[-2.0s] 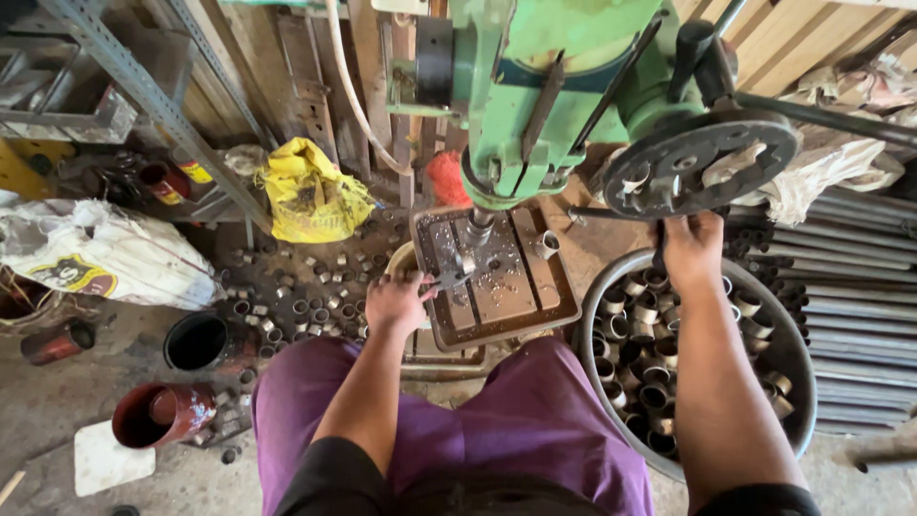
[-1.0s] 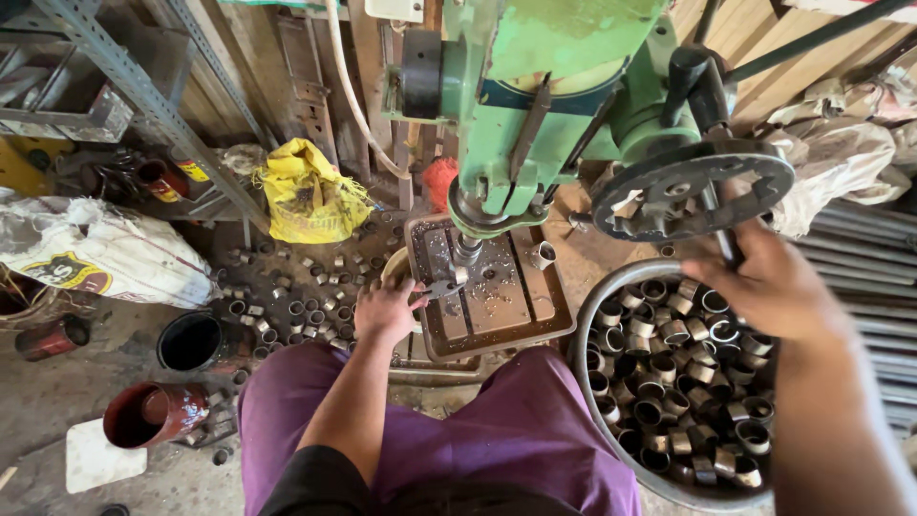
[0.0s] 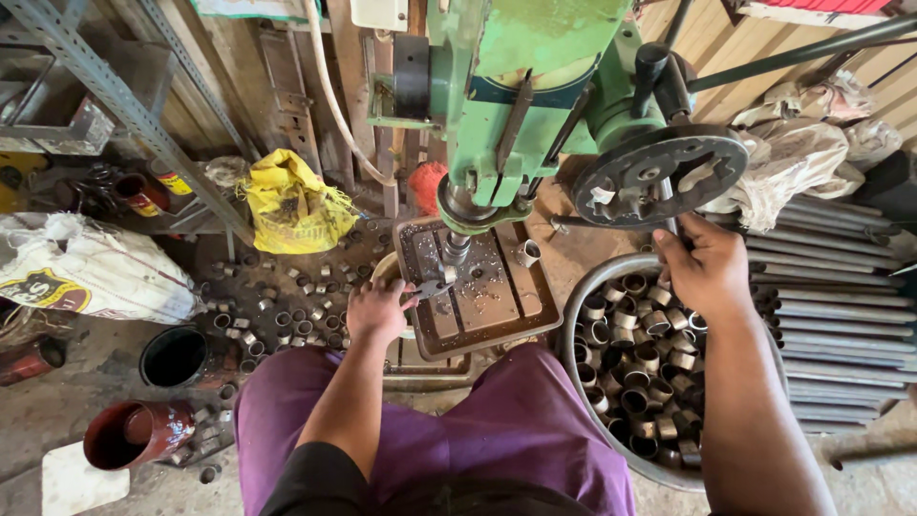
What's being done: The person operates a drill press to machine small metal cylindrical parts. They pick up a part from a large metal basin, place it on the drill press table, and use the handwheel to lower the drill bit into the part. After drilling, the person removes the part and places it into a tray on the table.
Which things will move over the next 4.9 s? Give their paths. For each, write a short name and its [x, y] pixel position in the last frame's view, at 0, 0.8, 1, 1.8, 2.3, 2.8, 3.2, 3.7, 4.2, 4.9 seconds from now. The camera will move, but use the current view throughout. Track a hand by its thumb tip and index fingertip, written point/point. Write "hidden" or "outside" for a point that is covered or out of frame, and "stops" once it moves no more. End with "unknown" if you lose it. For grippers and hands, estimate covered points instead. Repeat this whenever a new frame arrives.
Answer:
metal gripping pliers: [424, 290] [427, 289] [425, 289] [306, 305] [396, 302] [457, 331] [489, 341] [487, 343] [500, 366] [484, 350]
short metal pipe sleeve: hidden hidden hidden hidden [735, 401] [633, 322] [556, 327] [552, 344] [543, 367] [525, 345]
left hand: [415, 299]/[403, 291] [422, 300]/[409, 291] [419, 301]/[404, 291] [320, 330]/[293, 300] [371, 335]/[375, 328] [436, 349]/[446, 335] [465, 358]/[465, 352] [437, 366]/[458, 356] [470, 387]/[473, 375] [451, 370]/[465, 343]
right hand: [657, 234]/[654, 219] [733, 250]/[874, 208] [753, 257]/[916, 218] [693, 397]/[711, 390] [691, 400]/[729, 381] [619, 343]/[634, 310] [549, 345]/[561, 296] [567, 349]/[563, 292] [553, 387]/[536, 293] [532, 339]/[535, 279]

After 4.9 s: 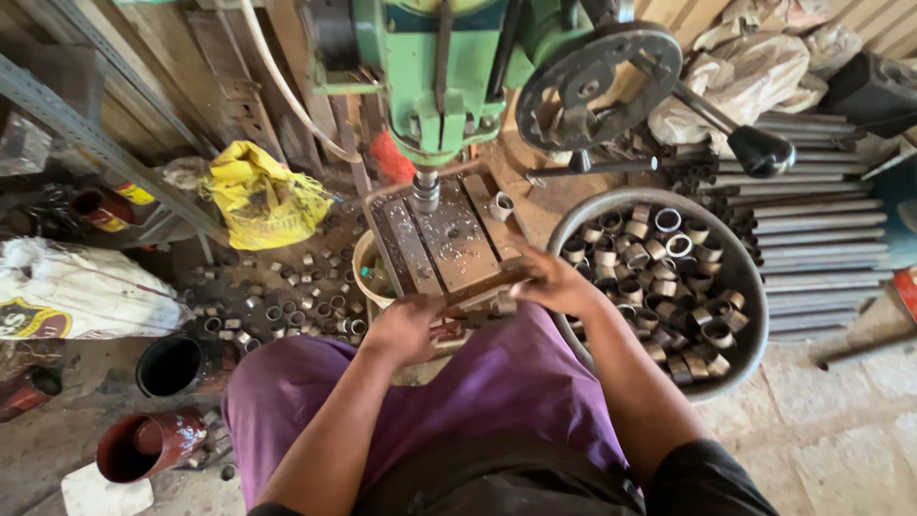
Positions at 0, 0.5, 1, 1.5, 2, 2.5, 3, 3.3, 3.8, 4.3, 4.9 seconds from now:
drill press handwheel with spoked feed levers: [593, 87] [593, 87] [606, 86] [613, 89] [603, 86] [599, 88] [598, 92] [596, 95] stops
metal gripping pliers: [467, 311] [406, 259] [406, 258] [407, 257] [405, 256] [404, 256] [406, 259] stops
short metal pipe sleeve: [506, 301] [430, 240] [430, 236] [429, 235] [428, 235] [426, 235] [427, 239] stops
left hand: [437, 335]/[448, 307] [394, 270]/[388, 261] [398, 269]/[391, 259] [398, 268]/[389, 260] [398, 267]/[388, 260] [396, 268]/[385, 262] [392, 274]/[386, 264] [393, 272]/[383, 267] [395, 271]/[385, 265] [392, 274]/[383, 270] [393, 277]/[378, 271]
right hand: [512, 294]/[510, 237] [818, 99]/[814, 71] [685, 144]/[678, 156] [636, 164]/[636, 139] [625, 156]/[629, 132] [616, 158]/[623, 136] [613, 160]/[619, 149] [610, 163]/[616, 150] [608, 162]/[612, 154] [606, 164]/[607, 158] [613, 157]/[605, 164]

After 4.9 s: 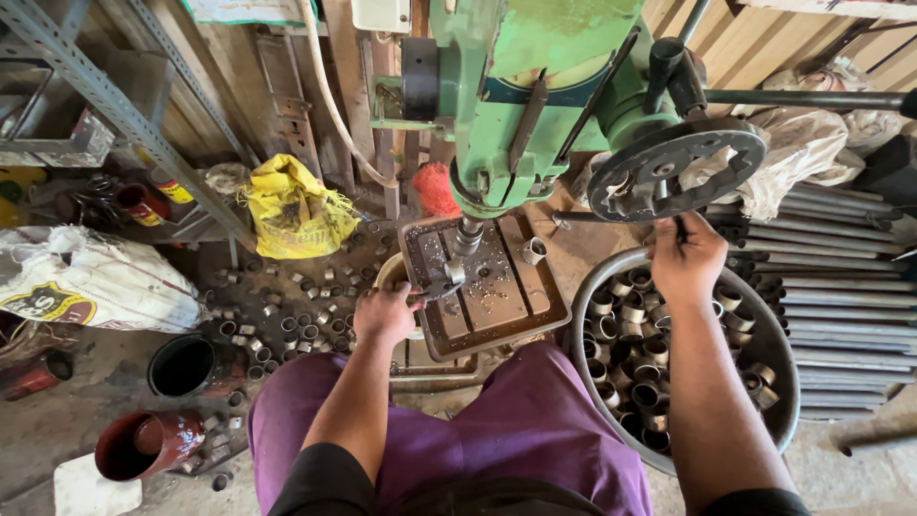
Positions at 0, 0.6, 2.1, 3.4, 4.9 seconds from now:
drill press handwheel with spoked feed levers: [672, 169] [673, 170] [675, 171] [683, 162] [684, 147]
metal gripping pliers: [433, 291] [434, 293] [436, 287] [438, 289] [317, 295]
left hand: [422, 303]/[408, 295] [422, 302]/[409, 299] [425, 299]/[415, 293] [428, 302]/[415, 290] [325, 322]/[312, 320]
right hand: [663, 214]/[654, 219] [663, 211]/[653, 219] [684, 234]/[689, 218] [756, 234]/[896, 208] [747, 356]/[759, 349]

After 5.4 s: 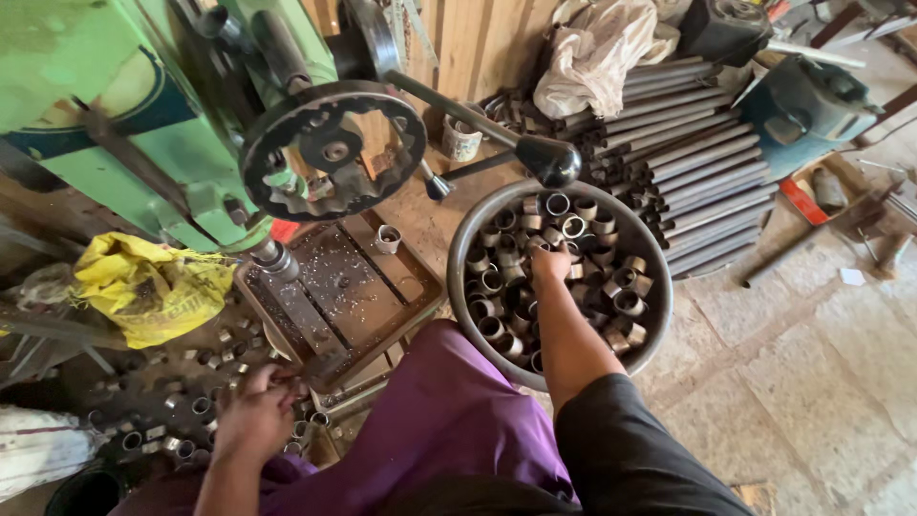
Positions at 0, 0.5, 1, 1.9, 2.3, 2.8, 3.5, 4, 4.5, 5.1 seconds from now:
drill press handwheel with spoked feed levers: [334, 151] [334, 151] [334, 151] [334, 151] [334, 151] [386, 153] [394, 147] [397, 145] [414, 140] [422, 137]
metal gripping pliers: [291, 378] [337, 367] [357, 352] [346, 352] [304, 331] [303, 328] stops
short metal pipe sleeve: hidden [547, 237] [442, 274] [387, 327] [321, 303] stops
left hand: [286, 407]/[295, 392] [322, 391]/[326, 378] [339, 381]/[346, 369] [322, 378]/[327, 361] [294, 347]/[278, 339] [295, 343]/[284, 336] [296, 341]/[284, 333] [290, 340]/[272, 331] [292, 339]/[276, 332] [296, 341]/[277, 339]
right hand: [533, 243]/[556, 233] [530, 235]/[548, 224] [460, 284]/[473, 236] [395, 325]/[395, 281] [634, 154]/[599, 149] [536, 199]/[516, 168] [472, 198]/[468, 192] [464, 197]/[462, 190] stops

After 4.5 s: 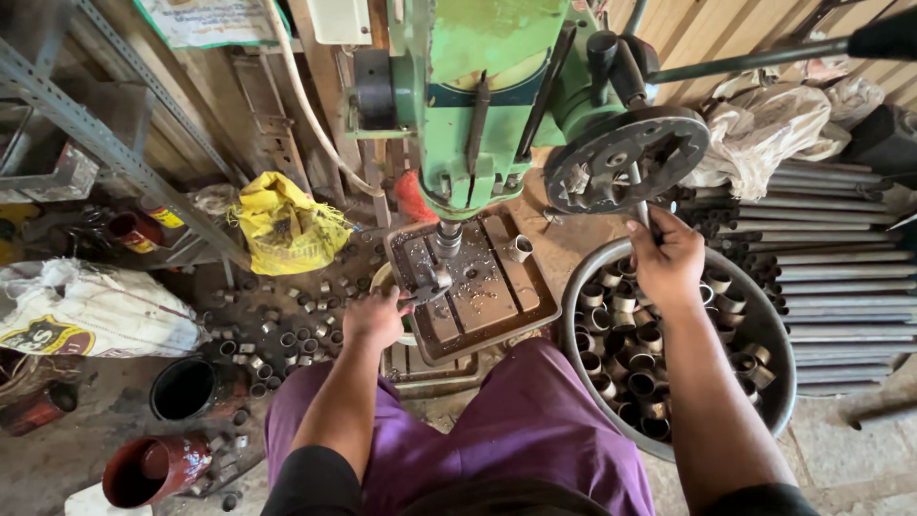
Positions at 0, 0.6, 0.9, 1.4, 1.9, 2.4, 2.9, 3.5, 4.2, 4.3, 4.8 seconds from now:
metal gripping pliers: [421, 295] [422, 297] [421, 297] [418, 296] [418, 295] [419, 296] [417, 297] [414, 295] [416, 295] [411, 294] [325, 316]
left hand: [410, 306]/[396, 296] [410, 310]/[393, 303] [410, 309]/[397, 302] [407, 311]/[394, 303] [407, 310]/[391, 305] [409, 309]/[394, 303] [406, 309]/[394, 304] [404, 312]/[393, 304] [400, 315]/[392, 298] [389, 317]/[386, 284] [328, 335]/[323, 323]
right hand: [632, 223]/[630, 211] [632, 223]/[629, 214] [628, 223]/[625, 211] [610, 210]/[603, 216] [656, 25]/[622, 8] [662, 206]/[667, 154] [648, 214]/[671, 175] [629, 213]/[643, 190] [713, 254]/[832, 227] [745, 273]/[842, 250] [670, 311]/[675, 304]

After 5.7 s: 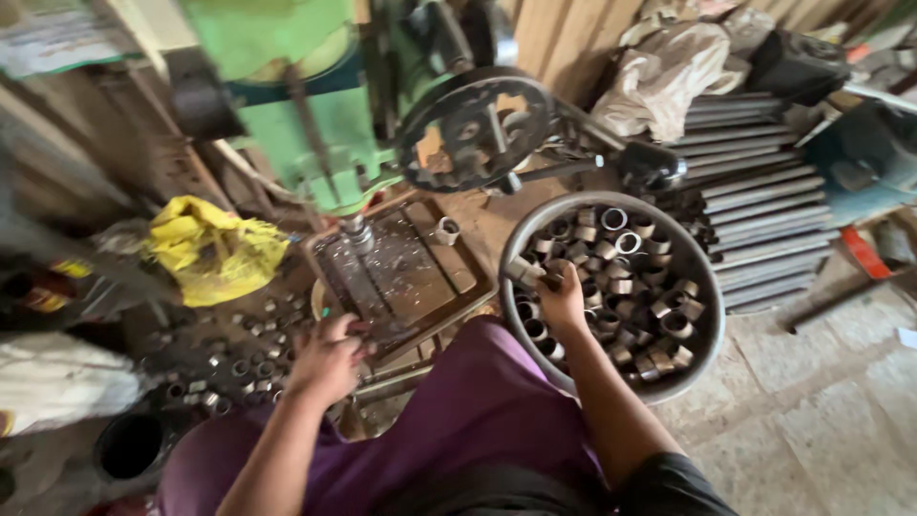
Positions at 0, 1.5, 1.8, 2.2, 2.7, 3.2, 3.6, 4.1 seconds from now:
drill press handwheel with spoked feed levers: [473, 129] [473, 129] [473, 129] [487, 147] [511, 144] stops
metal gripping pliers: [378, 335] [406, 331] [359, 314] [356, 306] stops
short metal pipe sleeve: [524, 271] [451, 311] [379, 289] stops
left hand: [356, 358]/[368, 349] [375, 363]/[394, 341] [347, 330]/[336, 322] [348, 320]/[337, 315] stops
right hand: [535, 283]/[547, 264] [450, 310]/[455, 293] [618, 200]/[588, 215] [606, 152]/[598, 127] [547, 201]/[549, 188] [557, 199]/[554, 186] [538, 197]/[540, 178] [529, 193]/[531, 182]

